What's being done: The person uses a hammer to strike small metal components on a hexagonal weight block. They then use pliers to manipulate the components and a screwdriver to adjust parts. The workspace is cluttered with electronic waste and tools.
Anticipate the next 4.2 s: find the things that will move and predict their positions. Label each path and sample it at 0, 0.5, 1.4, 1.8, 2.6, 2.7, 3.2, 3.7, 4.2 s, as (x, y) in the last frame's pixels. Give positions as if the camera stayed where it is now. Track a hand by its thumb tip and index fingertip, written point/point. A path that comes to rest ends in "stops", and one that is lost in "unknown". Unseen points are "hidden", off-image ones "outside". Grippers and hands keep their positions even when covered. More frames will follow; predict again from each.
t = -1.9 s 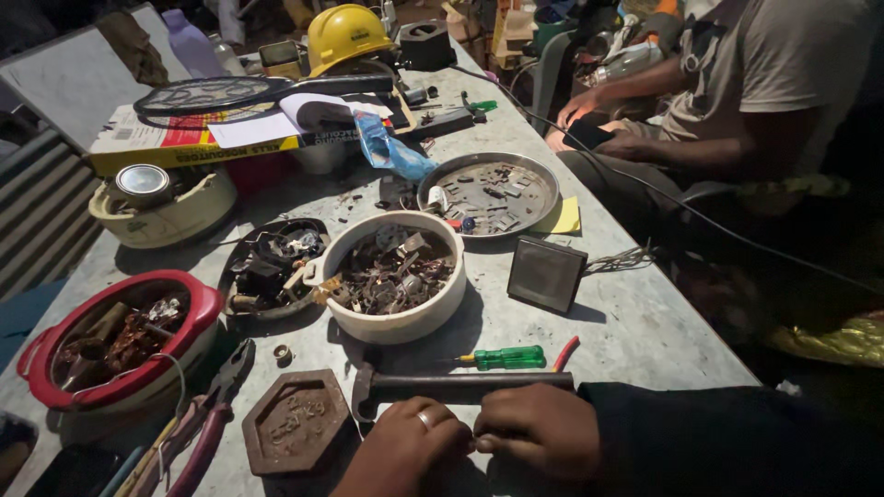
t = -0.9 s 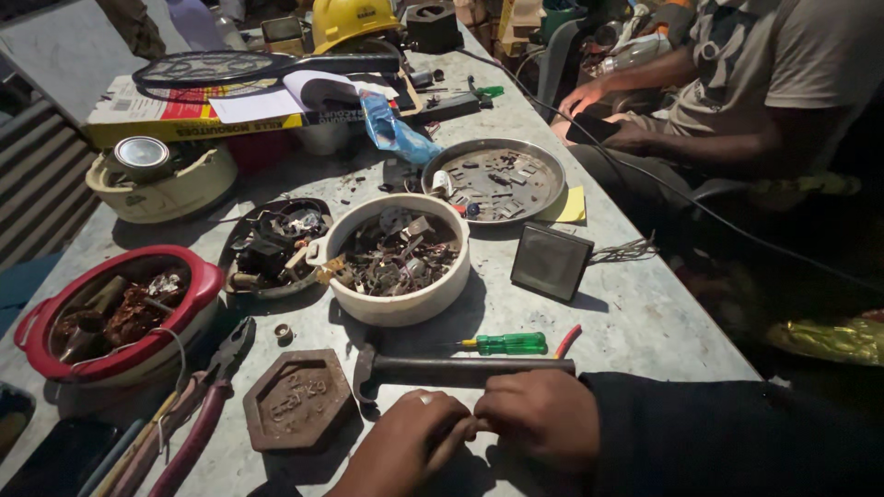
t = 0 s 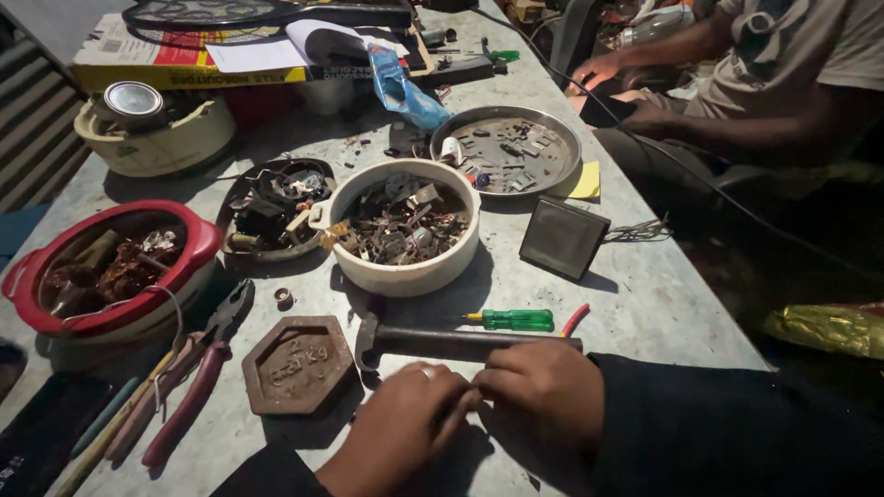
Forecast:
dark metal hammer: (453, 344) (453, 344) (453, 344) (449, 335) (425, 313) (431, 283) (405, 313) (414, 305) (427, 300)
small metal pin: hidden (474, 411) (462, 377) (350, 338) (350, 322) (356, 322) (355, 321) (351, 326) (342, 322)
left hand: (460, 406)/(463, 396) (458, 419)/(455, 407) (438, 381)/(430, 368) (332, 349)/(321, 336) (340, 332)/(328, 319) (341, 331)/(327, 318) (339, 333)/(326, 319) (335, 337)/(322, 322) (326, 334)/(315, 323)
right hand: (492, 413)/(482, 391) (491, 423)/(481, 406) (494, 402)/(483, 368) (496, 352)/(476, 305) (500, 350)/(445, 291) (494, 338)/(444, 280) (487, 342)/(421, 295) (485, 346)/(424, 295) (502, 342)/(444, 297)

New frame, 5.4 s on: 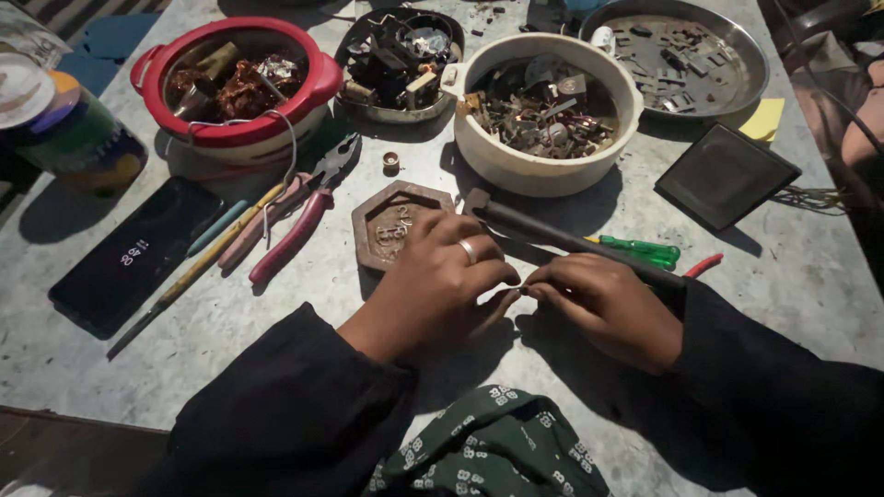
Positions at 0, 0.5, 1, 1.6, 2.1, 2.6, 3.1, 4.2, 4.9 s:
dark metal hammer: (559, 240) (559, 240) (559, 240) (559, 240) (559, 240) (559, 240) (564, 258) (523, 230) (541, 182)
small metal pin: (519, 287) (525, 284) (528, 287) (530, 283) (502, 264) (501, 296) (487, 291) (444, 214) (453, 216)
left hand: (502, 296)/(503, 274) (511, 288)/(500, 274) (517, 294)/(505, 276) (524, 283)/(512, 266) (486, 270)/(481, 255) (476, 301)/(473, 286) (466, 297)/(457, 282) (434, 220)/(420, 205) (438, 226)/(427, 214)
right hand: (540, 297)/(532, 288) (547, 302)/(543, 283) (548, 295)/(541, 289) (548, 292)/(540, 273) (574, 293)/(558, 274) (583, 308)/(574, 280) (642, 342)/(623, 302) (575, 279)/(546, 211) (582, 254)/(556, 190)

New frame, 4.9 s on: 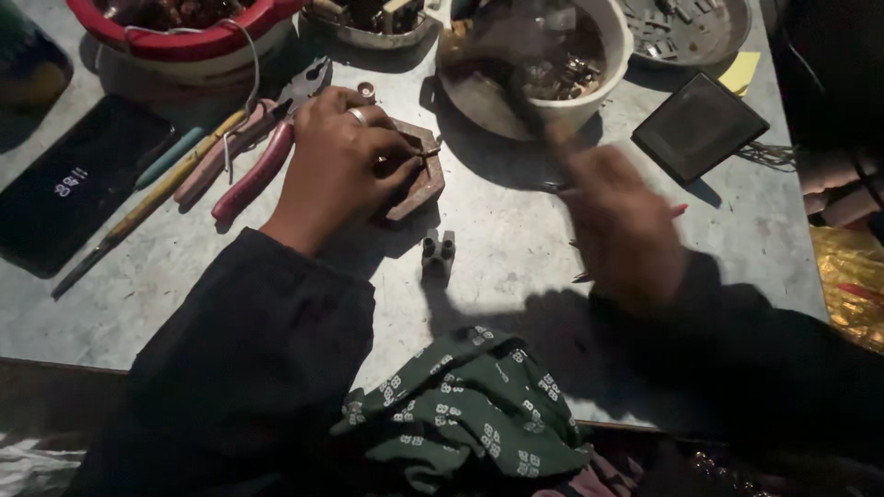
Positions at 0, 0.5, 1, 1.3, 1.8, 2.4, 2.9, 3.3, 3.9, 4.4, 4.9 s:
dark metal hammer: (532, 117) (491, 166) (505, 187) (536, 208) stops
small metal pin: (428, 155) (415, 151) (442, 156) (489, 229) (492, 253) (489, 253) (489, 256) (490, 259) (485, 265) (484, 259) (480, 273)
left hand: (412, 165)/(400, 151) (406, 166)/(390, 146) (423, 171)/(418, 154) (466, 237)/(464, 221) (478, 262)/(473, 245) (468, 264)/(467, 244) (478, 270)/(481, 240) (478, 277)/(475, 250) (473, 268)/(472, 252) (466, 262)/(467, 247) (465, 266)/(470, 253)
right hand: (563, 200)/(544, 129) (544, 215)/(512, 151) (552, 222)/(515, 176) (517, 268)/(512, 228) (511, 276)/(510, 249) (514, 274)/(509, 252) (505, 266)/(507, 256) (505, 269)/(508, 260) (504, 291)/(493, 256) (511, 279)/(500, 254) (496, 290)/(485, 266)

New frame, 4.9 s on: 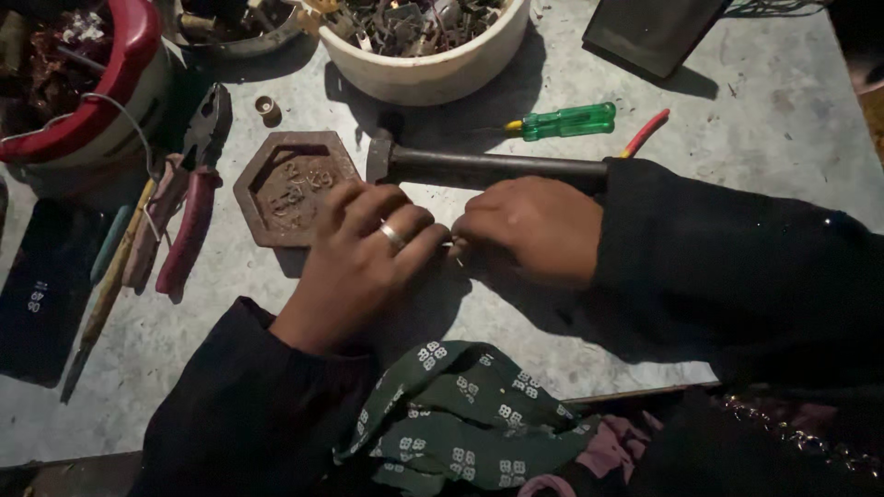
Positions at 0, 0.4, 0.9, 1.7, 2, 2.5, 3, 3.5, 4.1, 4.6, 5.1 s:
dark metal hammer: (477, 168) (477, 168) (477, 168) (477, 168) (477, 168) (477, 168) (515, 140) (506, 85) (506, 85) (500, 93) (498, 93)
small metal pin: (453, 246) (444, 238) (466, 265) (462, 252) (439, 226) (393, 176) (335, 112) (486, 225) (500, 258) (451, 186) (453, 181)
left hand: (433, 244)/(435, 229) (439, 240)/(434, 241) (433, 268)/(456, 251) (459, 252)/(439, 243) (403, 206)/(396, 207) (442, 223)/(442, 203) (318, 136)/(324, 141) (458, 231)/(467, 213) (487, 271)/(484, 250) (429, 200)/(434, 193) (429, 197)/(435, 192)
right hand: (476, 258)/(459, 235) (475, 229)/(462, 210) (496, 281)/(474, 263) (500, 257)/(479, 242) (530, 260)/(478, 213) (634, 139)/(610, 106) (697, 166)/(676, 144) (548, 234)/(512, 237) (532, 275)/(515, 254) (599, 54)/(585, 7) (598, 61)/(600, 37)

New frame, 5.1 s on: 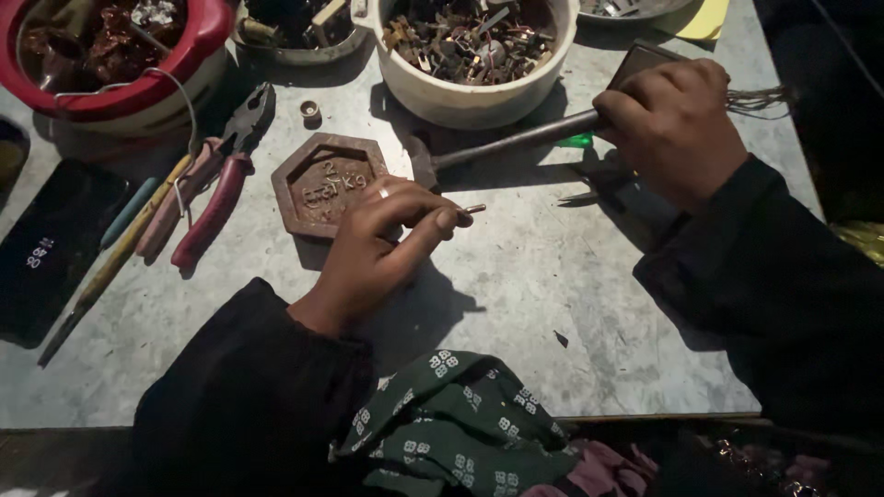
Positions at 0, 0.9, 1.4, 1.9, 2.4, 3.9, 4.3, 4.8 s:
dark metal hammer: (518, 141) (563, 130) (575, 129) (578, 124) (578, 127) (591, 166) (575, 189) (549, 208)
black square box: (642, 66) (618, 115) (617, 101) (616, 88) (616, 86) (690, 74) (706, 83) (709, 81)
left hand: (449, 220)/(453, 216) (547, 126)/(538, 104) (557, 108)/(545, 94) (548, 115)/(536, 102) (540, 117)/(536, 114) (555, 159)/(550, 148) (552, 160)/(550, 153) (560, 158)/(552, 149)
right hand: (604, 129)/(608, 110) (594, 157)/(584, 76) (601, 146)/(610, 42) (607, 133)/(615, 24) (623, 108)/(615, 21) (613, 136)/(668, 28) (701, 112)/(788, 16) (713, 119)/(789, 43)

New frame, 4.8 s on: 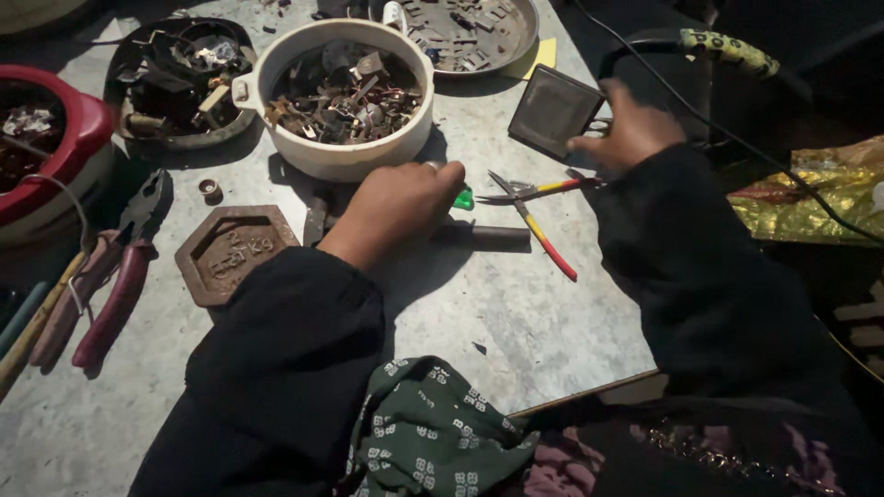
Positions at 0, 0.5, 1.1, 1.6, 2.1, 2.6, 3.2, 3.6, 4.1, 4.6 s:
dark metal hammer: (442, 235) (442, 235) (419, 248) (396, 234) (437, 191) (388, 220) (404, 181) (391, 184) (396, 183) (368, 197)
small metal pin: hidden (476, 186) (274, 258) (306, 252) (315, 232) (310, 234) (314, 228) (312, 229) stops
left hand: (450, 192)/(441, 186) (455, 197)/(462, 185) (267, 266)/(262, 245) (284, 264)/(280, 241) (294, 239)/(283, 233) stops
right hand: (569, 141)/(606, 77) (486, 205)/(480, 190) (516, 240)/(503, 210) (453, 262)/(431, 215) (470, 237)/(446, 186) (452, 259)/(401, 209) (469, 241)/(410, 174) (466, 238)/(404, 178) (458, 247)/(398, 190) (423, 254)/(358, 201)

